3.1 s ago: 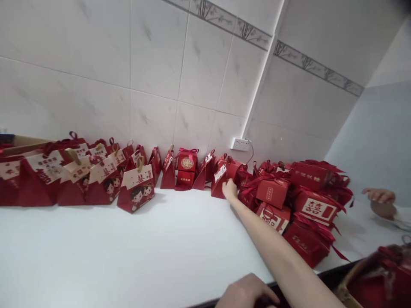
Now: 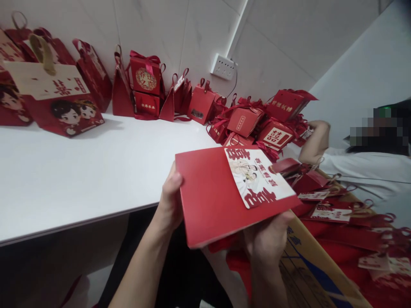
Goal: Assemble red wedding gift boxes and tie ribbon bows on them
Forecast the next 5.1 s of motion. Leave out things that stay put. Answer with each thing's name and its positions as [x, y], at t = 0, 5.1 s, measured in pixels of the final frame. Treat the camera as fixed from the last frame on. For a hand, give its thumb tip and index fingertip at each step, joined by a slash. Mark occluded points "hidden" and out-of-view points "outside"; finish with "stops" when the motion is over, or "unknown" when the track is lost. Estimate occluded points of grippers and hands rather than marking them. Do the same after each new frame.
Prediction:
red gift box with white bride-and-groom card: [232, 192] [258, 189]
right hand: [287, 214]/[252, 185] [235, 188]/[228, 183]

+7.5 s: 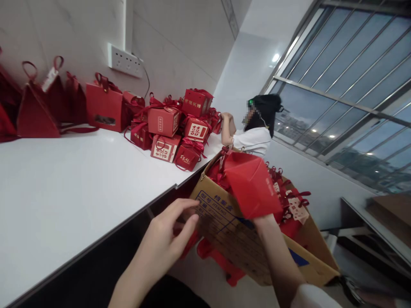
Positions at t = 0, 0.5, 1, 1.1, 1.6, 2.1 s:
red gift box with white bride-and-groom card: hidden [275, 180] [294, 198] [299, 202] [255, 202] [264, 205]
left hand: [197, 220]/[201, 203] [209, 223]/[212, 221] [218, 231]/[219, 228] [219, 233]/[219, 231] [213, 231]/[212, 227] [213, 235]/[212, 228]

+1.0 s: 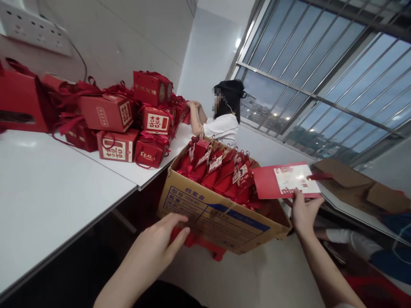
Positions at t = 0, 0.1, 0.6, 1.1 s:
red gift box with white bride-and-groom card: [255, 178] [259, 181] [225, 188] [233, 189]

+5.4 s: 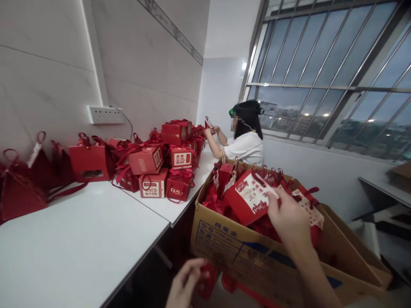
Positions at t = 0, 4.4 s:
left hand: [202, 266]/[208, 265] [212, 262]/[211, 267]

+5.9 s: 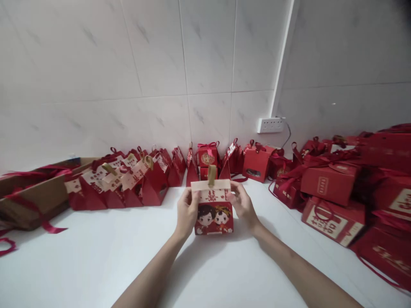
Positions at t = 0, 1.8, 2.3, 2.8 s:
red gift box with cartoon couple, cream flap and gold loop: [213, 209] [236, 202] stops
left hand: [198, 190]/[199, 192] [225, 213]/[216, 188] [233, 226]/[222, 199] [233, 228]/[222, 213]
right hand: [226, 192]/[225, 186] [236, 182]/[231, 193] unknown

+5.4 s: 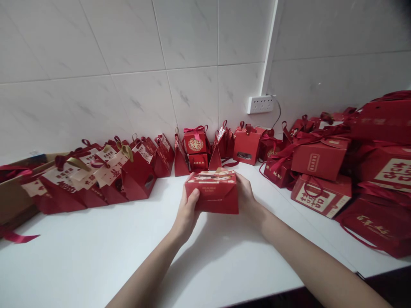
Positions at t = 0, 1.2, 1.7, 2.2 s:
red gift box with cartoon couple, cream flap and gold loop: [213, 191] [221, 186] [226, 200] [223, 193]
left hand: [196, 185]/[197, 174] [211, 203]/[203, 175] [226, 231]/[233, 209] [229, 231]/[220, 188]

